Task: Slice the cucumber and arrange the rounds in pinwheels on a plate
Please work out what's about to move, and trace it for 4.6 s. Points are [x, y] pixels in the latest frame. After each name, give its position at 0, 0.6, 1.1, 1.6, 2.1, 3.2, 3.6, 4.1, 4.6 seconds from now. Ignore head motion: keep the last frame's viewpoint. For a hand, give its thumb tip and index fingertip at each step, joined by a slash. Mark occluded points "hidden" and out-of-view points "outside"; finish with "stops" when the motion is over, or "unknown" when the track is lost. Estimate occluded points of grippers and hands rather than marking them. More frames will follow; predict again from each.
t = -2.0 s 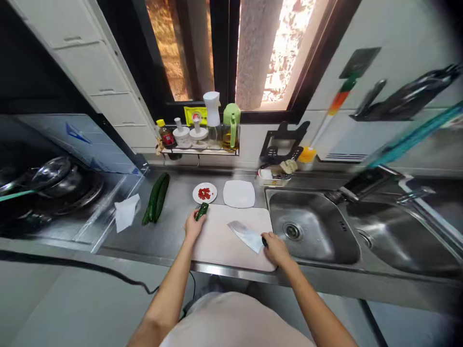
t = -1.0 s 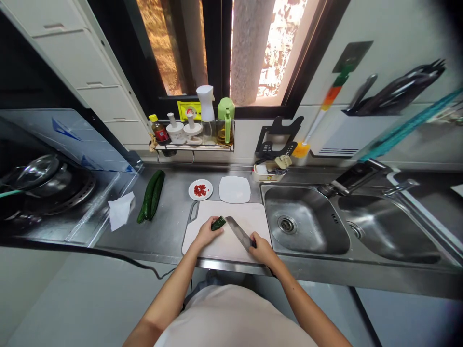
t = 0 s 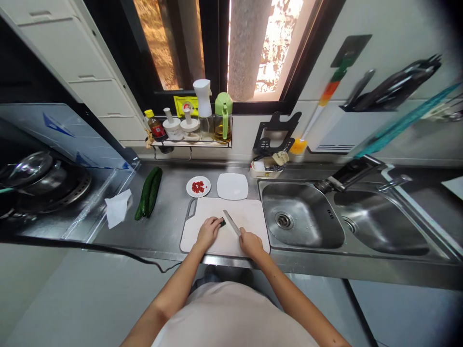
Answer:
black-handled kitchen knife: [237, 230] [236, 229] [233, 227] [230, 227] [230, 227] [230, 229] [227, 223] [232, 233] [230, 230]
right hand: [242, 237]/[240, 233] [240, 235]/[238, 232] [236, 233]/[235, 230] [233, 234]/[233, 231] [233, 235]/[232, 231] [234, 236]/[233, 232] [232, 231]/[229, 226] [236, 242]/[234, 237] [235, 238]/[232, 234]

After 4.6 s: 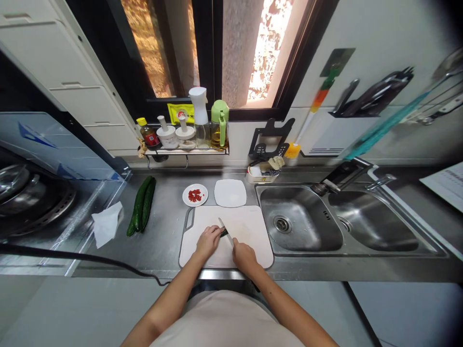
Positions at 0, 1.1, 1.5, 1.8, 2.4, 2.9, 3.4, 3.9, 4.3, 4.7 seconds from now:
black-handled kitchen knife: [231, 240] [228, 233] [229, 237] [233, 245] [228, 234] [229, 237] [235, 247] [238, 251] [241, 245] [239, 239]
right hand: [237, 249]/[233, 244] [232, 240]/[229, 235] [234, 243]/[231, 239] [239, 253]/[236, 248] [232, 240]/[229, 235] [234, 244]/[231, 238] [241, 256]/[238, 251] [244, 261]/[241, 256] [248, 254]/[245, 250] [245, 246]/[243, 243]

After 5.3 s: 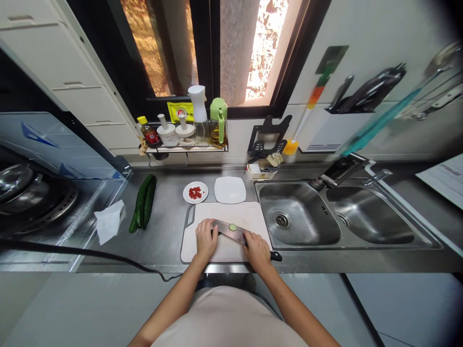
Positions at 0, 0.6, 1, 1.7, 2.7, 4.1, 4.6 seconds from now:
black-handled kitchen knife: [239, 236] [237, 238] [243, 234] [250, 232] [246, 230] [231, 231] [231, 229]
thin cucumber round: [233, 227] [228, 230] [218, 218] [201, 208] stops
left hand: [216, 226]/[216, 220] [229, 231]/[230, 228] [218, 216]/[216, 216] [199, 208]/[198, 206] [201, 209]/[201, 206] [220, 229]/[225, 225] [221, 229]/[225, 225]
right hand: [246, 244]/[244, 234] [243, 245]/[240, 234] [249, 240]/[247, 230] [257, 240]/[255, 232] [251, 235]/[250, 232] [234, 237]/[234, 234] [235, 236]/[233, 234]

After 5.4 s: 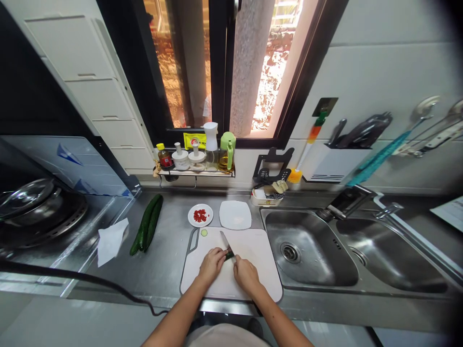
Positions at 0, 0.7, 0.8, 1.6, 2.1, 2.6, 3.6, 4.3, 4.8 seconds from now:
black-handled kitchen knife: [232, 255] [234, 258] [235, 260] [233, 258] [237, 267] [233, 259] [233, 260] [232, 256] [236, 265]
right hand: [237, 263]/[235, 259] [239, 267]/[236, 263] [240, 270]/[238, 266] [238, 265]/[235, 262] [243, 276]/[240, 271] [238, 266]/[236, 262] [239, 268]/[236, 265] [237, 263]/[234, 261] [241, 272]/[238, 269]

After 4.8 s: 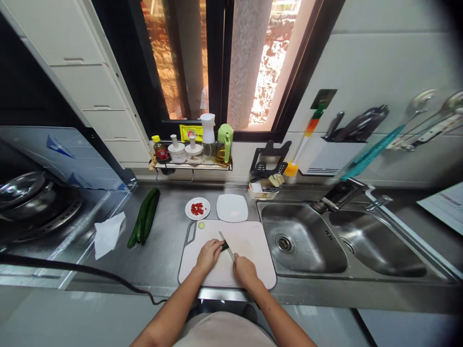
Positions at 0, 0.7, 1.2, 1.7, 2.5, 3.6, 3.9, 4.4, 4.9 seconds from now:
black-handled kitchen knife: [232, 255] [228, 247] [229, 248] [235, 261] [242, 263] [244, 253] [244, 254] [249, 253] [248, 252]
thin cucumber round: hidden hidden hidden hidden hidden [230, 243] [231, 245] [206, 228] [205, 225]
left hand: [221, 247]/[226, 243] [221, 246]/[226, 243] [220, 246]/[225, 242] [220, 246]/[225, 242] [220, 246]/[224, 242] [232, 243]/[234, 236] [233, 246]/[233, 243] [205, 226]/[204, 226] [202, 223]/[201, 219]
right hand: [237, 262]/[235, 259] [234, 254]/[230, 251] [233, 254]/[230, 250] [240, 267]/[237, 265] [248, 270]/[245, 268] [247, 259]/[242, 244] [247, 260]/[243, 246] [258, 263]/[255, 250] [258, 263]/[255, 251]

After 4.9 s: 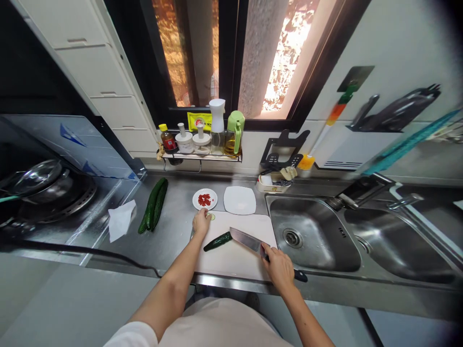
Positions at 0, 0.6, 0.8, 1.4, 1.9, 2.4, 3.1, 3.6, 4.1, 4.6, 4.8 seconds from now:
black-handled kitchen knife: [255, 246] [256, 244] [256, 242] [244, 238] [237, 240] [236, 241] [241, 250] [240, 248] [235, 239] [239, 248] [238, 246]
left hand: [210, 215]/[208, 211] [211, 219]/[211, 216] [215, 225]/[216, 222] [226, 238]/[229, 233] stops
right hand: [265, 257]/[263, 245] [262, 251]/[261, 244] [260, 247]/[259, 245] [246, 244]/[246, 243] [241, 246]/[241, 246] [240, 247]/[240, 246] [246, 257]/[244, 255] [245, 256]/[242, 253] [239, 245]/[237, 243] [244, 256]/[242, 254] [244, 255]/[242, 253]

